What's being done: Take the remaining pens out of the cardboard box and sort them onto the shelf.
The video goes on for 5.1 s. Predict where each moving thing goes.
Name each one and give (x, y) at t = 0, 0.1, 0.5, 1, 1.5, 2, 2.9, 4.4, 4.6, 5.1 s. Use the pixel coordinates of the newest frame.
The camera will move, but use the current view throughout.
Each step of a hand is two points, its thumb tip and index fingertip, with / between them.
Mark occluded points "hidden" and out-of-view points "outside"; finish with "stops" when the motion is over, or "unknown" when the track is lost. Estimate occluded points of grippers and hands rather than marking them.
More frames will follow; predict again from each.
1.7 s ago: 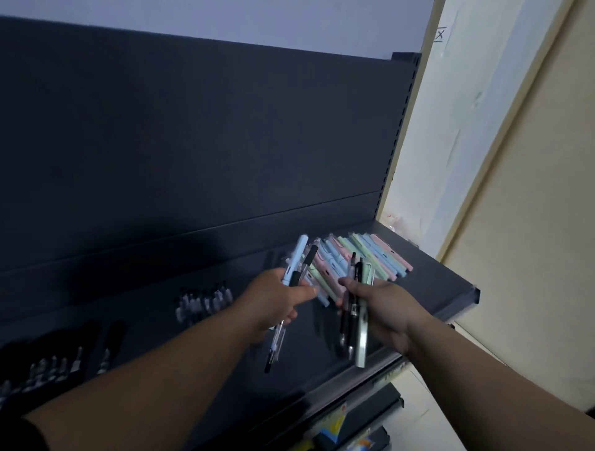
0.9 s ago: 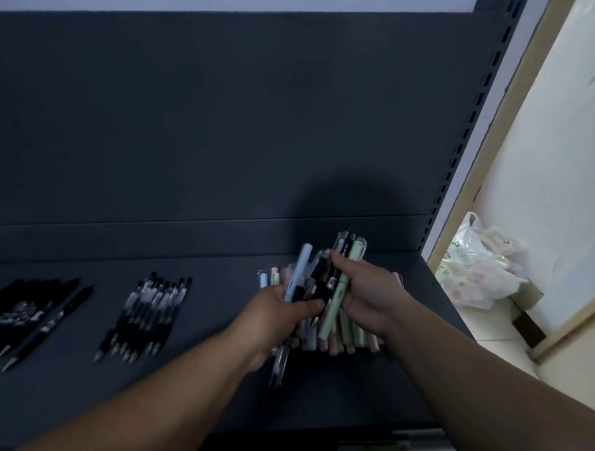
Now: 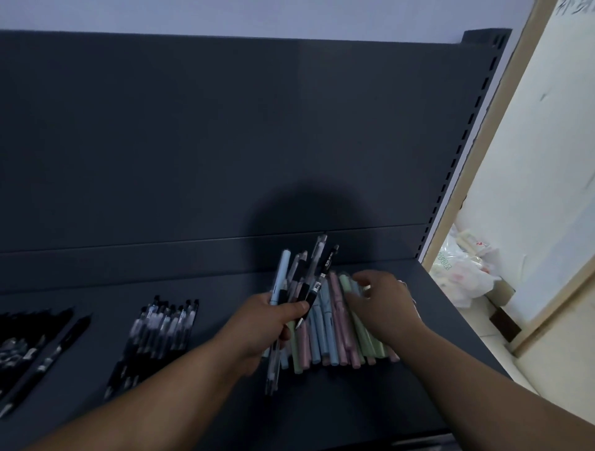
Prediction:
light blue pen: (278, 285) (275, 285) (235, 299) (170, 337) (125, 347) (50, 308) (99, 326) (118, 333) (118, 321) (115, 313)
pastel green pen: (357, 316) (358, 330) hidden hidden hidden hidden hidden hidden hidden hidden
black click pen: (317, 285) (315, 288) (275, 302) (246, 330) (224, 321) (199, 340) (230, 348) (233, 334) (195, 340) (208, 329)
bunch of clear gel pens: (283, 325) (277, 325) (232, 345) (175, 379) (137, 384) (77, 332) (110, 355) (124, 369) (141, 356) (160, 348)
left hand: (308, 302)/(302, 306) (304, 304)/(300, 307) (262, 321)/(262, 321) (203, 342)/(204, 347) (154, 345)/(162, 347) (87, 298)/(90, 302) (127, 320)/(129, 327) (138, 323)/(142, 329) (137, 309)/(147, 313) (128, 295)/(142, 304)
right hand: (347, 287)/(350, 272) (333, 267)/(333, 269) (274, 272)/(267, 281) (210, 289)/(211, 309) (186, 301)/(188, 304) (164, 307)/(164, 314) (190, 331)/(210, 340) (194, 317)/(211, 313) (156, 313)/(166, 326) (183, 316)/(166, 314)

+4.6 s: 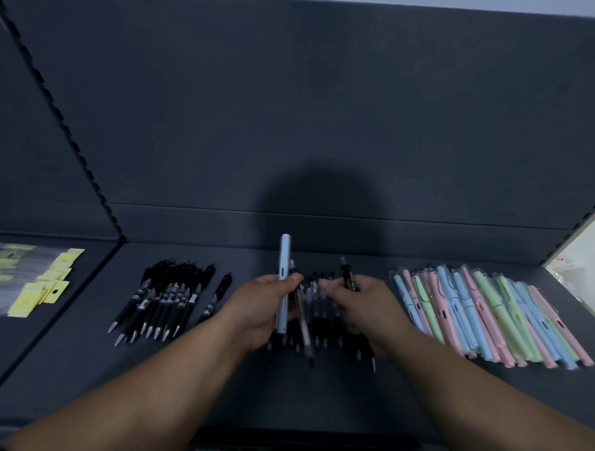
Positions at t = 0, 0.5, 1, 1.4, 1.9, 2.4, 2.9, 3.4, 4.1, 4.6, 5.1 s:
light blue pen: (284, 283) (280, 275) (275, 297) (314, 300) (414, 282) (465, 296) (460, 308) (458, 317) (458, 317) (489, 259) (472, 280)
black click pen: (358, 312) (366, 303) (349, 312) (361, 316) (489, 323) (528, 324) (505, 318) (467, 301) (463, 297) (526, 253) (558, 296)
bunch of clear gel pens: (302, 318) (319, 314) hidden hidden hidden hidden hidden hidden hidden hidden hidden
left hand: (303, 274)/(309, 280) (294, 260)/(304, 271) (287, 299)/(294, 290) (316, 316)/(331, 299) (412, 298)/(418, 269) (484, 312)/(467, 283) (481, 329)/(466, 286) (483, 362)/(444, 282) (475, 374)/(447, 281) (479, 282)/(435, 248) (463, 260)/(455, 242)
right hand: (320, 280)/(326, 294) (337, 288)/(325, 283) (326, 308)/(323, 284) (326, 276)/(333, 293) (464, 280)/(457, 288) (508, 283)/(501, 290) (484, 281)/(482, 294) (438, 272)/(448, 275) (437, 272)/(443, 268) (506, 226)/(517, 232) (532, 260)/(535, 260)

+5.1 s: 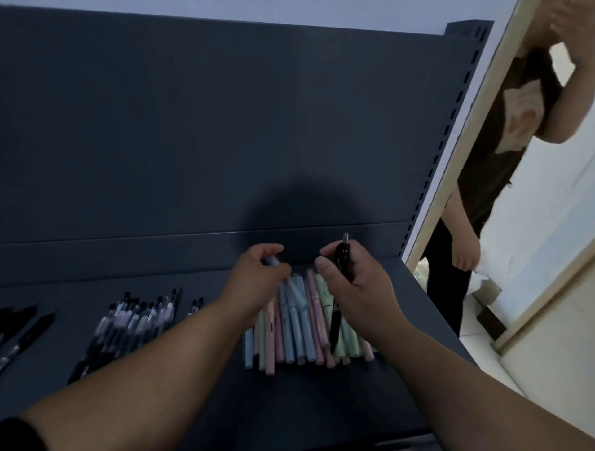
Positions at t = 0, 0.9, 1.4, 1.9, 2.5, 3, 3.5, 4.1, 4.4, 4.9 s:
black click pen: (339, 292) (172, 305) (22, 349) hidden hidden hidden hidden hidden hidden hidden
left hand: (289, 265)/(284, 247) (156, 329)/(157, 356) outside outside outside outside unknown
right hand: (317, 259)/(322, 259) (153, 265)/(173, 287) outside/(39, 313) outside/(25, 330) outside outside unknown

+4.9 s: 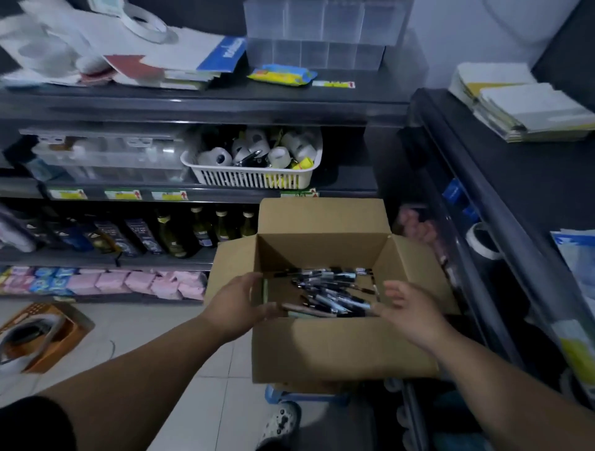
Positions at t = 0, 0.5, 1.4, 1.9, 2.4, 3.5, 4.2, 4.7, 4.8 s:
bunch of assorted pens: hidden (320, 273) (324, 285) (326, 284) (320, 288) (330, 269) (441, 347) hidden hidden
small bunch of black and clear pens: hidden hidden (342, 312) (347, 302) (351, 301) (377, 274) outside hidden hidden
light blue pen: hidden hidden hidden hidden hidden (369, 282) (543, 448) hidden hidden
left hand: (277, 303)/(261, 269) (314, 281)/(316, 261) (317, 300)/(315, 274) (321, 292)/(318, 283) (314, 300)/(309, 297) (326, 281)/(319, 281) (435, 365)/(428, 375) unknown
right hand: (369, 305)/(379, 285) (345, 300)/(358, 280) (341, 325)/(342, 303) (343, 309)/(348, 302) (346, 305)/(359, 305) (377, 278)/(382, 290) outside unknown

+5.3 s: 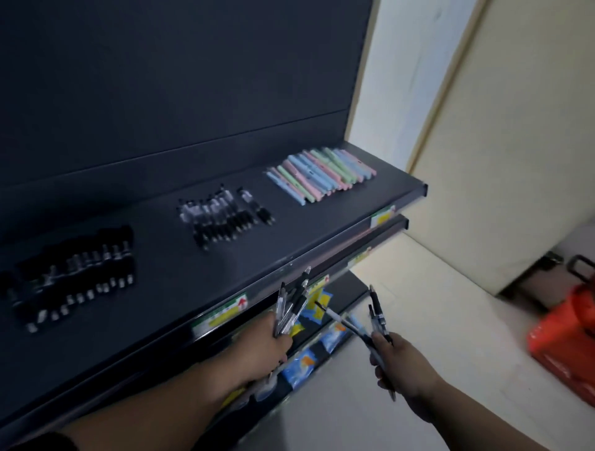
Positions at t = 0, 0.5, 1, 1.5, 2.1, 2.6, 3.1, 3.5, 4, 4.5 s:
bunch of assorted pens: (287, 316) (368, 228) (369, 185) (301, 163) (301, 145) (294, 160) (275, 154) (239, 188) (172, 201) (175, 223)
small bunch of black and clear pens: (377, 335) (438, 252) (417, 196) (350, 172) (343, 142) (326, 143) (314, 149) (287, 183) (233, 193) (236, 209)
light blue pen: (367, 342) (429, 262) (415, 213) (351, 191) (345, 163) (325, 169) hidden hidden hidden hidden
left hand: (285, 334)/(284, 335) (380, 237)/(376, 242) (393, 177)/(379, 186) (318, 160)/(313, 172) (320, 139)/(309, 147) (308, 152)/(305, 162) (297, 143)/(283, 152) (260, 176)/(250, 179) (198, 195)/(184, 194) (197, 224)/(188, 219)
right hand: (372, 331)/(370, 350) (432, 246)/(424, 262) (414, 194)/(403, 209) (344, 174)/(337, 183) (337, 150)/(335, 161) (323, 150)/(326, 158) (308, 146)/(302, 159) (285, 186)/(283, 197) (227, 200)/(228, 210) (226, 206)/(230, 214)

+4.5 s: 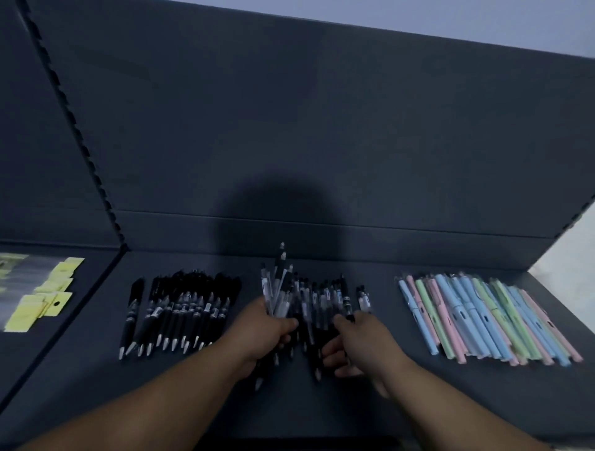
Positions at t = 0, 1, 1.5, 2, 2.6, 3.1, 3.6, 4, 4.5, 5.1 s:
bunch of assorted pens: (276, 307) (255, 295) (125, 348) (134, 345) (244, 328) (244, 314) (239, 323) (140, 346) (230, 322) (307, 317)
small bunch of black and clear pens: (344, 321) (335, 254) (239, 320) (231, 308) hidden hidden hidden hidden hidden hidden
pair of clear gel pens: hidden hidden hidden hidden (277, 282) (315, 278) (278, 289) (249, 281) (345, 292) (344, 313)
left hand: (296, 319)/(290, 307) (278, 282)/(274, 291) (144, 318)/(152, 336) (152, 326)/(161, 338) (265, 323)/(269, 328) (278, 293)/(270, 301) (277, 324)/(273, 320) (168, 320)/(169, 319) (250, 299)/(251, 306) (327, 299)/(331, 297)
right hand: (334, 313)/(335, 321) (327, 251)/(322, 245) (227, 291)/(234, 285) (215, 318)/(235, 290) (277, 254)/(280, 271) (322, 239)/(326, 252) (267, 275)/(267, 285) (243, 283)/(239, 277) (341, 295)/(337, 284) (340, 299)/(339, 304)

